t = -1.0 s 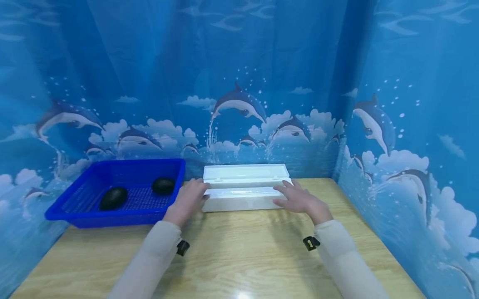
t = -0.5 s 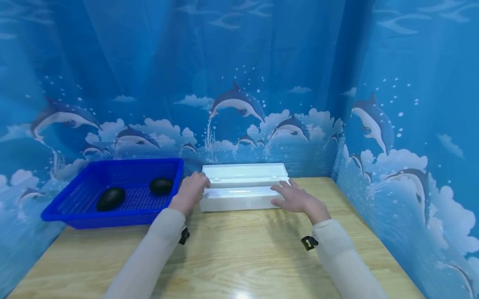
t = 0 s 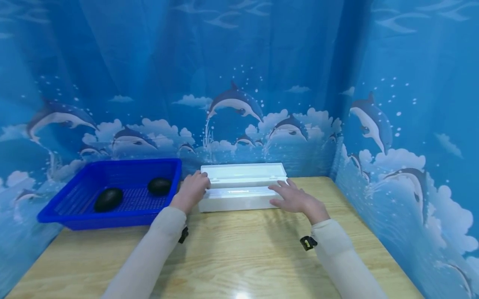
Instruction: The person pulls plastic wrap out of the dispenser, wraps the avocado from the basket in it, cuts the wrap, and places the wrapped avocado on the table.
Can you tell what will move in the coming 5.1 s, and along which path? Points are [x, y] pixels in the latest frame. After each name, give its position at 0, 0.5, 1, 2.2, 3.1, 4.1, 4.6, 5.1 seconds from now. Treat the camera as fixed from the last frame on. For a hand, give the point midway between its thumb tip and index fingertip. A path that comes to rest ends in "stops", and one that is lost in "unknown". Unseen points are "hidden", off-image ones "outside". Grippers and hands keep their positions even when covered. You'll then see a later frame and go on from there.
clear plastic wrap: [239, 192] [239, 192] [239, 192] [238, 188] [241, 186] [244, 183] stops
left hand: [208, 191] [207, 194] [206, 188] [206, 185] [207, 184] [205, 182] [204, 175] [204, 169]

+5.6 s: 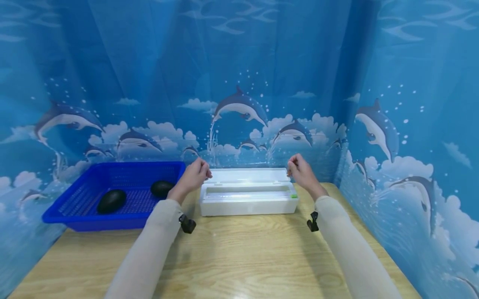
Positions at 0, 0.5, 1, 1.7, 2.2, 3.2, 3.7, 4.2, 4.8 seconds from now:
clear plastic wrap: [249, 181] [249, 177] [249, 175] [249, 175] [249, 171] [250, 161] [251, 158] stops
left hand: [207, 166] [206, 162] [206, 161] [207, 161] [206, 156] [204, 138] [203, 130] [203, 124] [200, 121]
right hand: [289, 163] [290, 158] [290, 155] [291, 156] [292, 149] [295, 135] [299, 128] [302, 123] [304, 122]

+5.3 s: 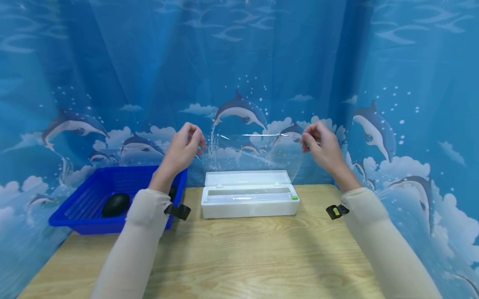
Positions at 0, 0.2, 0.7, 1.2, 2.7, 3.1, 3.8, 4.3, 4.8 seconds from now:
clear plastic wrap: [252, 162] [253, 167] [255, 186] [256, 212] [253, 243] [252, 246] stops
left hand: [201, 132] [202, 140] [208, 164] [215, 206] [202, 284] [202, 286] [198, 294] [200, 295] [207, 275]
right hand: [303, 134] [305, 142] [309, 172] [304, 220] [304, 277] [303, 281] [306, 289] [310, 293] [306, 281]

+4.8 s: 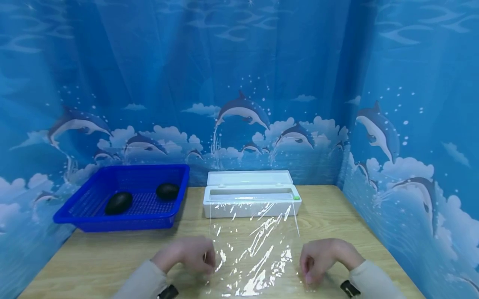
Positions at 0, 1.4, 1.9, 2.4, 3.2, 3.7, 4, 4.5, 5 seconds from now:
dark green avocado: [168, 191] [168, 191] [168, 191] [168, 191] [168, 191] [168, 191] [170, 190] [168, 182] [168, 174]
left hand: [209, 274] [201, 218] [191, 207] [173, 187] [165, 176] [168, 185] [169, 189] [168, 183] [168, 173]
right hand: [308, 282] [297, 194] stops

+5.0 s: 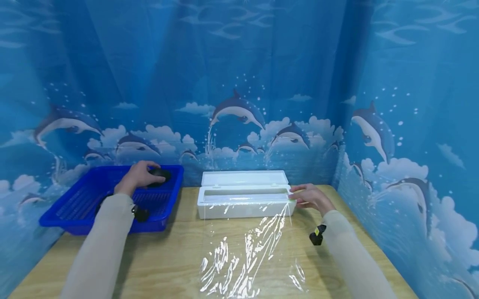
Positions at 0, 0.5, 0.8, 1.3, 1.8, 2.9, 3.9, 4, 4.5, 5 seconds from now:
dark green avocado: [159, 176] [171, 175] [183, 188] [206, 202] [230, 217] [252, 232] [255, 241] stops
left hand: [161, 174] [176, 173] [188, 185] [210, 199] [234, 217] [255, 233] [257, 242] [257, 242] [257, 240] [249, 238]

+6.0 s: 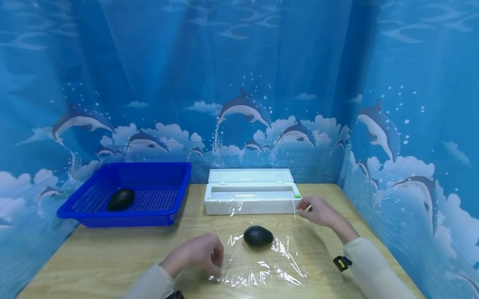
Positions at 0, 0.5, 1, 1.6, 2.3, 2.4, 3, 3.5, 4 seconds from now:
clear plastic wrap: [257, 253] [257, 253] [255, 252] [253, 250] [251, 246] [251, 245] [250, 230] [251, 225] [251, 223]
left hand: [218, 273] [208, 282] [211, 261] [214, 244] [213, 237] [213, 236] [214, 229] stops
right hand: [297, 213] [292, 238] [284, 255] [283, 267] [292, 253] [293, 249] [289, 231] [286, 226] [286, 220]

